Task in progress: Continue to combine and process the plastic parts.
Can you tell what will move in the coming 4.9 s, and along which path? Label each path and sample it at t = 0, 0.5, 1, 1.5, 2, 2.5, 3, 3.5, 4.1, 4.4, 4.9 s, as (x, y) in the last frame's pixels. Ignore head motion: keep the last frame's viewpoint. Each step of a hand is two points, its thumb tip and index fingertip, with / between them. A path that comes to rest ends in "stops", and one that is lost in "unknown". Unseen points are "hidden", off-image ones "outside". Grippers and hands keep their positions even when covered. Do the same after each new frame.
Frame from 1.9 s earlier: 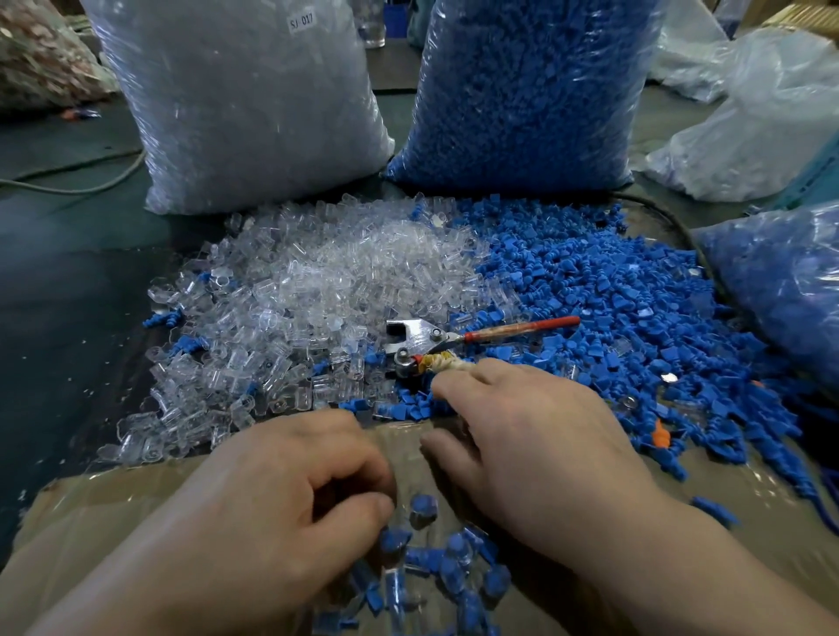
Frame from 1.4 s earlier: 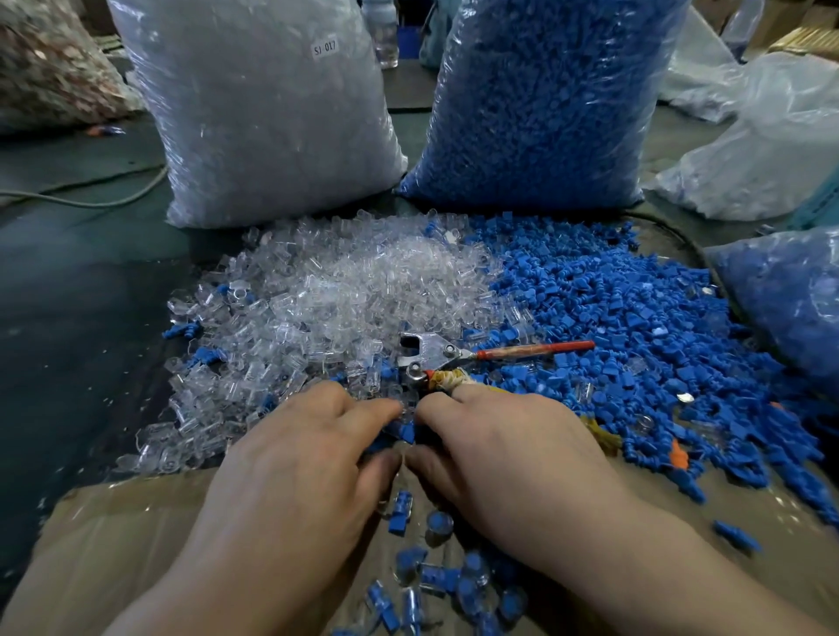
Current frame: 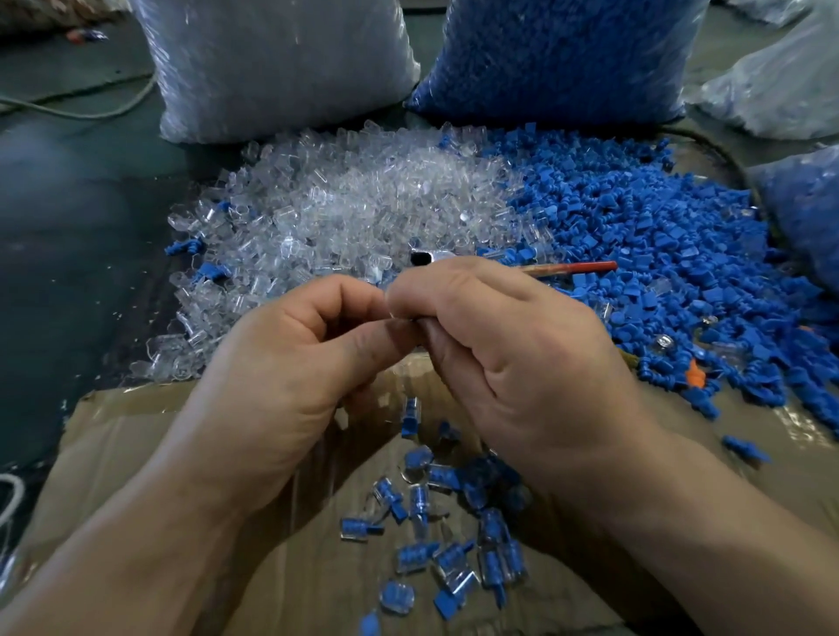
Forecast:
pliers with red and yellow-taped handles: (524, 271) (524, 271) (524, 271) (488, 280) (479, 251) (464, 287) (465, 291) (479, 283) (481, 270) stops
small blue plastic plug: (406, 315) (402, 314) (397, 312) (401, 314) (366, 287) (364, 283) (360, 281) (387, 303) (422, 331) (428, 381) (424, 426)
small clear plastic cap: hidden hidden hidden hidden (369, 267) (368, 269) (361, 267) (378, 303) (402, 351) (414, 377) hidden
left hand: (428, 342)/(413, 331) (423, 375)/(420, 334) (400, 342)/(395, 314) (400, 342)/(399, 317) (360, 315)/(364, 286) (366, 300)/(356, 285) (359, 296)/(351, 281) (399, 337)/(411, 314) (409, 311)/(418, 351) (429, 389)/(423, 366) (422, 381)/(407, 364)
right hand: (428, 326)/(382, 285) (412, 352)/(374, 325) (472, 335)/(482, 231) (491, 327)/(504, 255) (521, 317)/(503, 251) (504, 350)/(473, 266) (495, 352)/(474, 297) (480, 313)/(502, 256) (416, 327)/(432, 355) (445, 349)/(480, 383) (433, 388)/(454, 394)

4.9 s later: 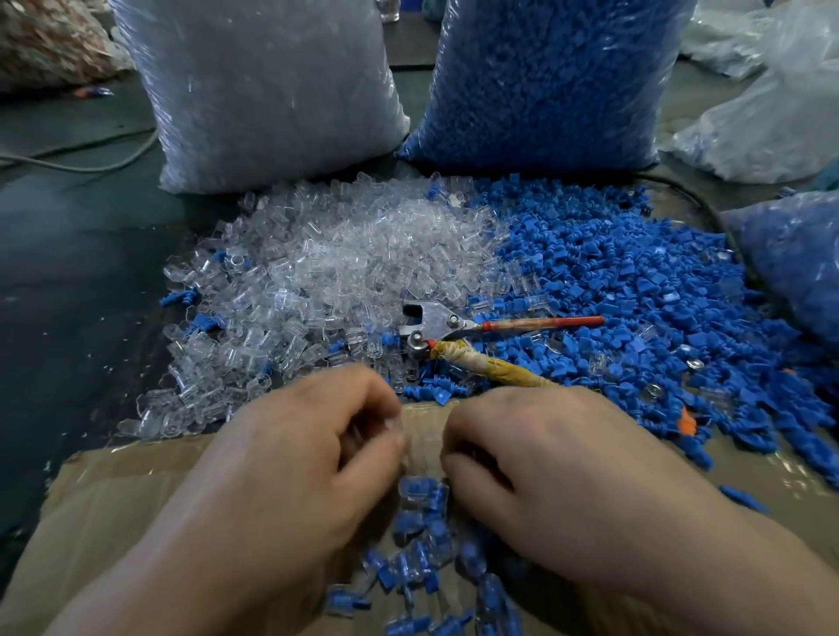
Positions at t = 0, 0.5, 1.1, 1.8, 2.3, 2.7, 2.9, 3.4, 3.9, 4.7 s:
pliers with red and yellow-taped handles: (472, 341) (472, 341) (472, 341) (472, 341) (472, 341) (472, 341) (472, 341) (472, 341) (472, 341) (480, 291)
small blue plastic plug: hidden hidden (415, 396) (477, 336) (444, 360) (414, 381) (416, 377) (426, 377) (405, 369) (372, 356)
small clear plastic cap: hidden hidden hidden (379, 359) (353, 344) (394, 374) (403, 376) (415, 377) (398, 363) (372, 341)
left hand: (414, 440)/(399, 420) (400, 406)/(389, 376) (415, 412)/(417, 391) (366, 359)/(384, 335) (353, 371)/(355, 331) (399, 401)/(403, 373) (422, 426)/(409, 380) (419, 409)/(413, 369) (431, 397)/(422, 362) (374, 387)/(374, 357)
right hand: (426, 448)/(447, 450) (392, 404)/(421, 382) (416, 400)/(411, 391) (472, 344)/(438, 317) (463, 353)/(441, 340) (422, 381)/(413, 373) (422, 381)/(423, 372) (426, 378)/(421, 372) (425, 411)/(400, 377) (497, 340)/(506, 295)

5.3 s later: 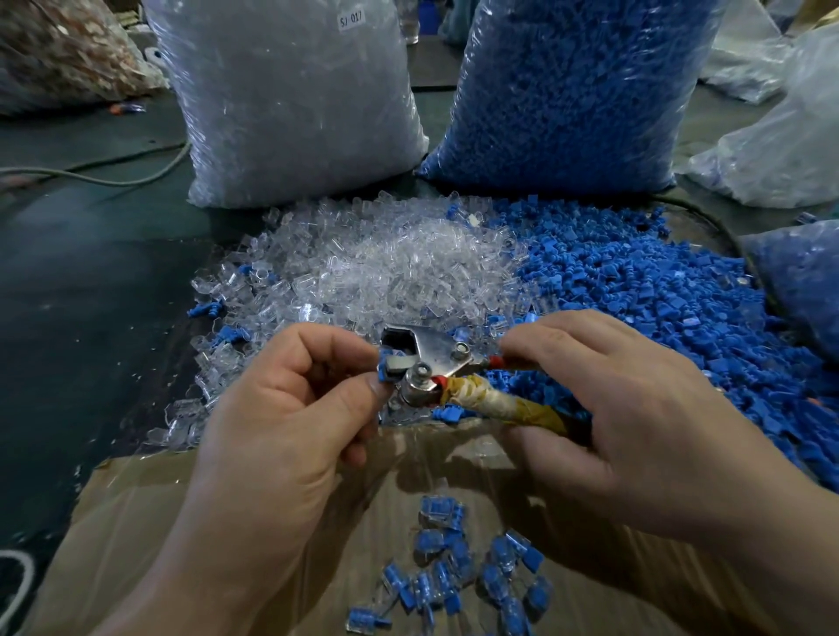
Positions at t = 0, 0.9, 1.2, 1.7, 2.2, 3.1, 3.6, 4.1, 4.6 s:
pliers with red and yellow-taped handles: (480, 380) (500, 355) stops
small blue plastic plug: (384, 368) (416, 404) hidden hidden hidden hidden hidden hidden hidden
small blue plastic plug: hidden hidden hidden hidden hidden hidden hidden (496, 372) (482, 383)
small clear plastic cap: hidden hidden hidden hidden hidden hidden (431, 399) (367, 364) (413, 398)
left hand: (392, 386)/(382, 362) (404, 411)/(412, 391) (424, 410)/(428, 381) (436, 399)/(430, 419) (451, 516)/(450, 497) (402, 409)/(408, 384) (432, 414)/(441, 392) (356, 373)/(364, 358) (408, 398)/(415, 371)
right hand: (505, 429)/(488, 350) (496, 393)/(516, 323) (445, 422)/(447, 413) (438, 424)/(463, 460) (446, 440)/(466, 401) (443, 406)/(444, 377) (428, 411)/(423, 387) (496, 376)/(488, 373) (490, 364)/(467, 378)

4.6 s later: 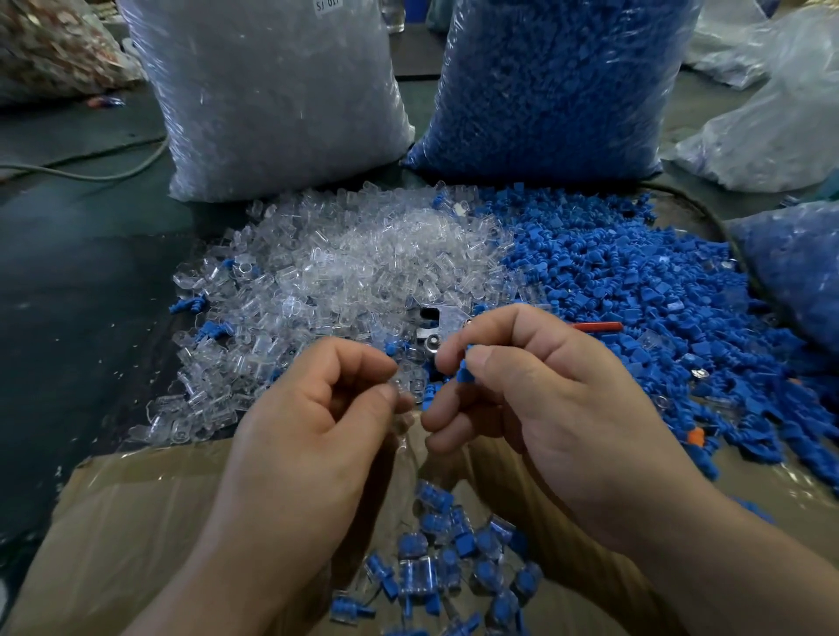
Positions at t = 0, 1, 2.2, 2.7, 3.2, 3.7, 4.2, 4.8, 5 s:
pliers with red and yellow-taped handles: (443, 325) (443, 325) (473, 370) (476, 380) (482, 346) (494, 332) stops
small blue plastic plug: (465, 368) (422, 386) (371, 364) (381, 370) (390, 388) (420, 397) (424, 403) hidden hidden
small clear plastic cap: (397, 386) (415, 391) (372, 350) (384, 356) hidden hidden hidden hidden hidden
left hand: (392, 386)/(399, 359) (442, 421)/(419, 387) (366, 387)/(371, 367) (371, 388)/(379, 370) (379, 396)/(387, 384) (414, 396)/(414, 373) (412, 376)/(403, 422) (434, 475)/(413, 466) (419, 429)/(413, 383)
right hand: (473, 350)/(449, 364) (430, 396)/(419, 390) (482, 415)/(472, 347) (468, 424)/(459, 373) (467, 377)/(493, 315) (426, 400)/(446, 407) (423, 404)/(444, 432) (424, 421)/(458, 372) (393, 416)/(425, 373)

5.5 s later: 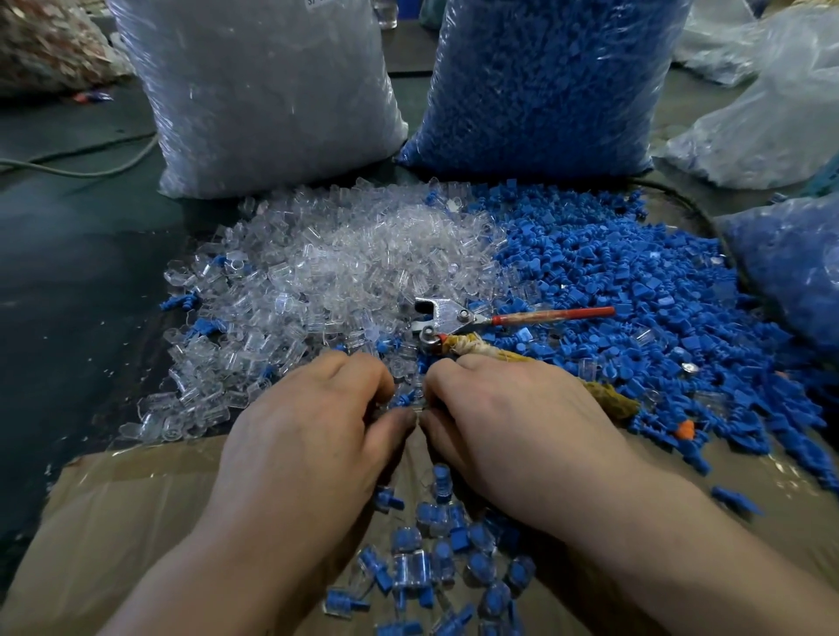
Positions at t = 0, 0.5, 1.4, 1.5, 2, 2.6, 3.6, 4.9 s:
pliers with red and yellow-taped handles: (482, 333) (482, 333) (482, 333) (482, 333) (482, 333) (482, 333) (491, 294) (487, 339)
small blue plastic plug: hidden hidden (458, 346) (442, 362) (408, 387) (405, 393) (371, 367) (375, 389)
small clear plastic cap: hidden hidden hidden (377, 369) (401, 380) (402, 390) (370, 353) hidden
left hand: (412, 411)/(390, 409) (348, 352)/(347, 349) (380, 373)/(367, 374) (376, 379)/(373, 353) (403, 391)/(409, 371) (418, 420)/(417, 385) (373, 394)/(368, 363) (365, 400)/(373, 381)
right hand: (413, 404)/(433, 403) (433, 369)/(445, 369) (448, 371)/(450, 352) (434, 388)/(436, 367) (416, 391)/(418, 391) (422, 400)/(409, 392) (515, 351)/(506, 280) (490, 372)/(500, 315)

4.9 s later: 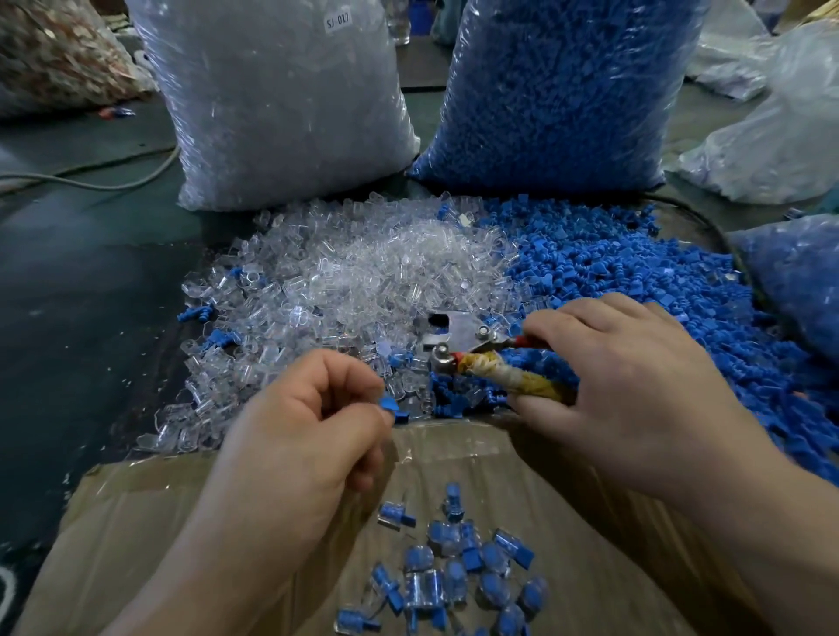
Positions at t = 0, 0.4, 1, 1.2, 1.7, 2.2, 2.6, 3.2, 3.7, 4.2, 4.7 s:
small blue plastic plug: (389, 405) (403, 410) (430, 419) (464, 436) hidden hidden hidden hidden hidden hidden hidden
small clear plastic cap: hidden hidden hidden hidden hidden hidden (428, 400) (427, 409) (420, 398) (419, 408) (418, 419)
left hand: (378, 416)/(387, 398) (408, 409)/(408, 377) (430, 384)/(415, 430) (474, 456)/(469, 418) (452, 516)/(447, 487) (429, 423)/(413, 398) (433, 424)/(420, 383) (434, 425)/(440, 393) (415, 388)/(418, 384) (422, 402)/(436, 395) (418, 396)/(419, 404)
right hand: (504, 391)/(514, 332) (453, 394)/(465, 367) (424, 427)/(458, 460) (470, 450)/(489, 497) (443, 496)/(469, 493) (426, 413)/(434, 404) (458, 415)/(452, 410) (433, 397)/(431, 402) (422, 404)/(412, 391) (436, 406)/(416, 394) (423, 421)/(422, 419)

